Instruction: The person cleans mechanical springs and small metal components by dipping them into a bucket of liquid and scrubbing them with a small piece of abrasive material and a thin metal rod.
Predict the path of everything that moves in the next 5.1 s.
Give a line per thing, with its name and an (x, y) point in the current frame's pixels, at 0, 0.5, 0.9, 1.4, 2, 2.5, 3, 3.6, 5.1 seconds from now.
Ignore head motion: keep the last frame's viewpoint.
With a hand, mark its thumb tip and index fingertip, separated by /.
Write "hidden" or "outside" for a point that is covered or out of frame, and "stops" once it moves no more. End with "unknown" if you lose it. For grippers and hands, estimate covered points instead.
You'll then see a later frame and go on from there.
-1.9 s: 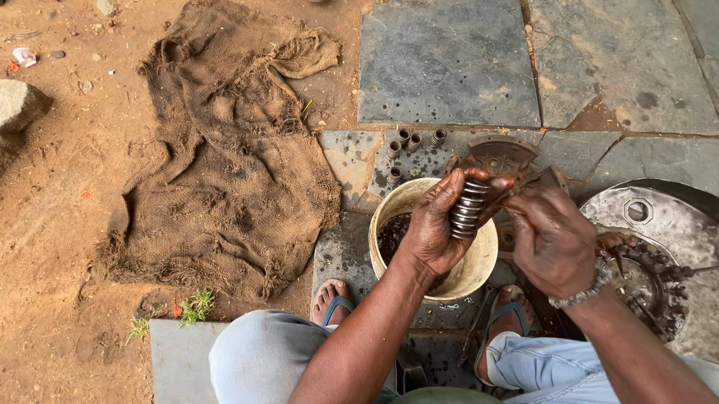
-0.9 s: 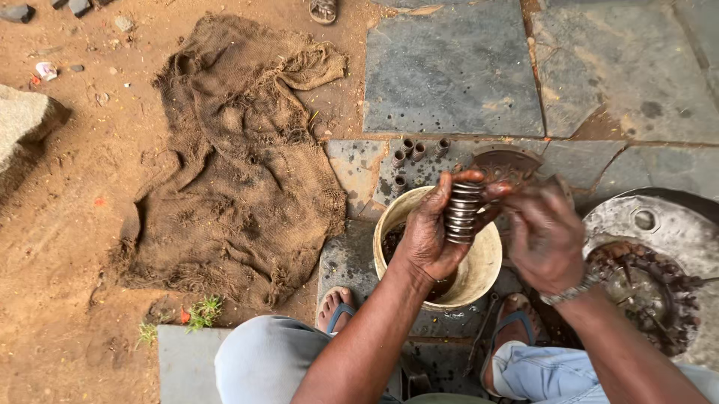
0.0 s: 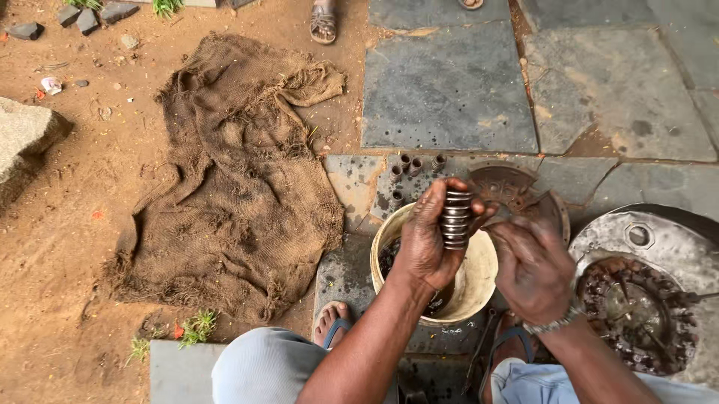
large steel coil spring: (455, 219) (457, 224) (459, 220) (465, 218) (457, 213) (457, 218) (457, 217) (468, 225) (470, 217)
small piece of reddish sandpaper: (495, 218) (492, 215) (490, 212) hidden hidden (486, 213) (480, 218) (499, 218) hidden
left hand: (435, 184)/(459, 187) (448, 194)/(459, 189) (444, 189)/(458, 188) (445, 193)/(475, 180) (435, 185)/(468, 177) (433, 182)/(466, 178) (443, 191)/(460, 181) (456, 200)/(471, 183) (465, 196)/(475, 186)
right hand: (500, 226)/(495, 213) (486, 232)/(477, 222) (498, 223)/(488, 212) (485, 227)/(482, 219) (485, 224)/(480, 218) (500, 226)/(497, 214) (497, 221)/(494, 212) (516, 216)/(502, 208) (495, 231)/(486, 224)

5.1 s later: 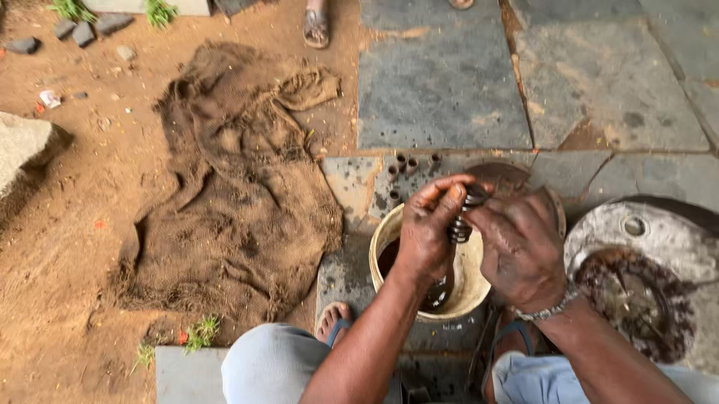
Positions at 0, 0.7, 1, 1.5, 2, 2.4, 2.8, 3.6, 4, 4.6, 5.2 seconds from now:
large steel coil spring: (466, 212) (454, 214) (457, 209) (453, 215) (452, 214) (449, 211) (461, 211) (453, 222) (440, 220) (452, 221) (436, 209)
small piece of reddish sandpaper: hidden hidden (485, 210) (486, 209) (486, 207) hidden hidden hidden (469, 237) (480, 230) (457, 218)
left hand: (460, 192)/(470, 182) (435, 187)/(462, 176) (446, 180)/(468, 171) (431, 187)/(455, 180) (433, 183)/(458, 181) (426, 183)/(452, 177) (445, 194)/(456, 186) (435, 192)/(456, 186) (415, 189)/(446, 184) (438, 198)/(452, 183) (418, 181)/(449, 174)
right hand: (490, 226)/(481, 218) (503, 223)/(493, 209) (505, 224)/(502, 207) (480, 231)/(475, 221) (499, 205)/(490, 197) (505, 230)/(486, 215) (476, 244)/(463, 235) (496, 236)/(477, 222) (501, 248)/(485, 229) (488, 235)/(488, 223) (467, 229)/(457, 213)

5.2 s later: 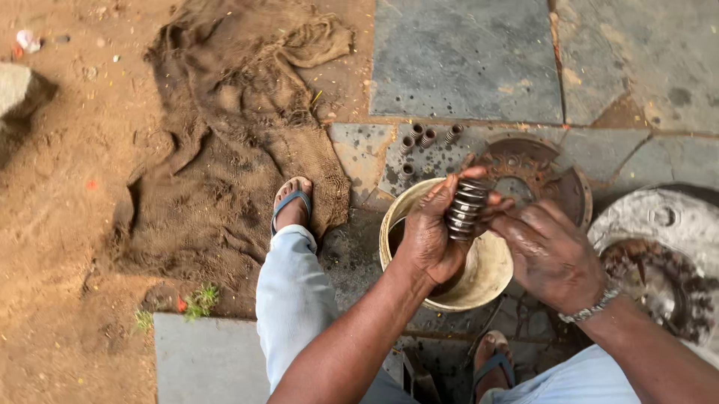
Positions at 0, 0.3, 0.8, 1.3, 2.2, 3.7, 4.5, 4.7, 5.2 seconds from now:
large steel coil spring: (466, 209) (447, 198) (460, 205) (460, 202) (452, 192) (468, 222) (461, 219) (443, 215) (428, 194)
small piece of reddish sandpaper: (490, 220) (468, 232) (485, 221) (483, 211) (524, 221) (508, 209) (496, 211) (475, 211) (482, 211)
left hand: (448, 176)/(485, 167) (418, 166)/(452, 160) (441, 175)/(477, 167) (438, 169)/(480, 170) (428, 167)/(467, 163) (505, 230)/(496, 193) (494, 212)/(488, 209) (430, 179)/(434, 187) (410, 172)/(415, 170)
right hand: (501, 232)/(491, 216) (484, 236)/(476, 223) (498, 222)/(497, 213) (479, 227)/(481, 218) (526, 230)/(534, 203) (522, 219)/(514, 195) (505, 220)/(496, 203) (486, 220)/(484, 220) (430, 226)/(431, 224)

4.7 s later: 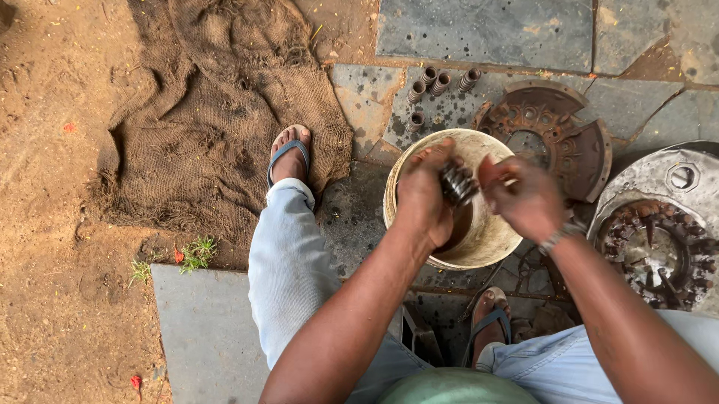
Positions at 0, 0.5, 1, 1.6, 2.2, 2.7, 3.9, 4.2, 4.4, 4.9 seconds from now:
large steel coil spring: (456, 183) (444, 158) (462, 164) (469, 172) (475, 178) (476, 186) (491, 174) (478, 182) (469, 191) (469, 185)
small piece of reddish sandpaper: (486, 180) (497, 181) (511, 183) (508, 194) (490, 211) (483, 210) (505, 210) (486, 218) (473, 221) hidden
left hand: (447, 141)/(450, 150) (426, 131)/(431, 129) (499, 160)/(474, 149) (506, 170)/(482, 157) (476, 135)/(476, 145) (474, 135)/(482, 150) (501, 170)/(491, 142) (509, 182)/(493, 168) (484, 160)/(483, 159) (474, 170)/(472, 166)
right hand: (497, 191)/(495, 191) (432, 192)/(433, 190) (514, 193)/(510, 185) (523, 212)/(510, 202) (482, 224)/(481, 197) (474, 234)/(484, 228) (502, 220)/(480, 208) (473, 229)/(476, 225) (457, 253)/(461, 236) (460, 243)/(469, 242)

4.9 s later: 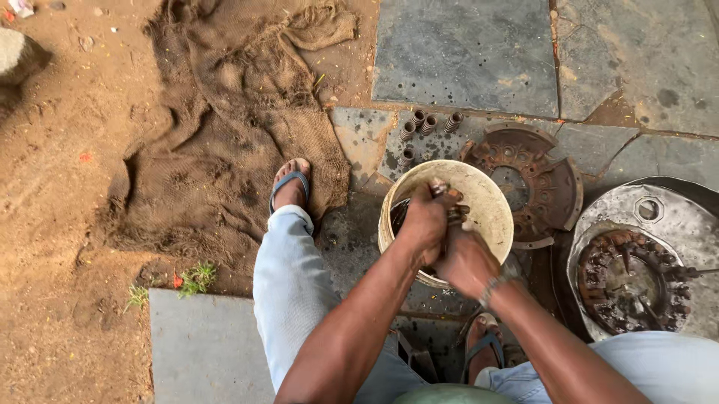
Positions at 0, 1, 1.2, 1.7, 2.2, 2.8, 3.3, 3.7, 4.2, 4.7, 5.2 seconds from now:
large steel coil spring: (448, 208) (457, 219) (451, 214) (453, 214) (462, 205) (450, 219) (451, 213) (455, 224) (453, 217) stops
left hand: (451, 194)/(450, 192) (469, 182)/(463, 188) (461, 185)/(443, 180) (460, 187)/(445, 179) (454, 185)/(455, 187) (456, 191)/(444, 191) (456, 192)/(447, 186) (458, 200)/(459, 204) (457, 183)/(465, 179) (451, 186)/(442, 184) (463, 197)/(460, 184)
right hand: (443, 261)/(450, 260) (468, 264)/(462, 243) (455, 274)/(458, 233) (454, 271)/(457, 236) (455, 260)/(463, 249) (456, 271)/(460, 271) (447, 284)/(448, 251) (446, 268)/(457, 267) (444, 268)/(450, 261) (455, 259)/(463, 260) (448, 271)/(455, 279)

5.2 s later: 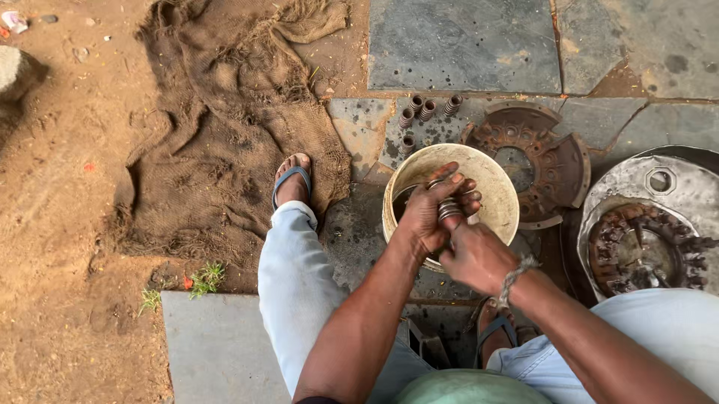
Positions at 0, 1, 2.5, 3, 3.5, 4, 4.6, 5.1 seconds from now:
large steel coil spring: (445, 203) (451, 204) (440, 195) (446, 197) (447, 213) (433, 195) (450, 189) (461, 188)
small piece of reddish sandpaper: (453, 223) hidden (494, 243) (457, 234) (451, 233) (471, 265) (508, 204) (478, 205)
left hand: (459, 179)/(456, 166) (456, 187)/(437, 185) (435, 151)/(440, 162) (449, 161)/(447, 158) (450, 174)/(438, 177) (422, 155)/(423, 162) (438, 159)/(444, 163) (442, 163)/(445, 165)
right hand: (448, 256)/(456, 263) (456, 263)/(456, 249) (480, 250)/(464, 232) (453, 243)/(451, 218) (455, 254)/(455, 247) (464, 280)/(451, 256) (500, 210)/(497, 211) (474, 208)/(473, 205)

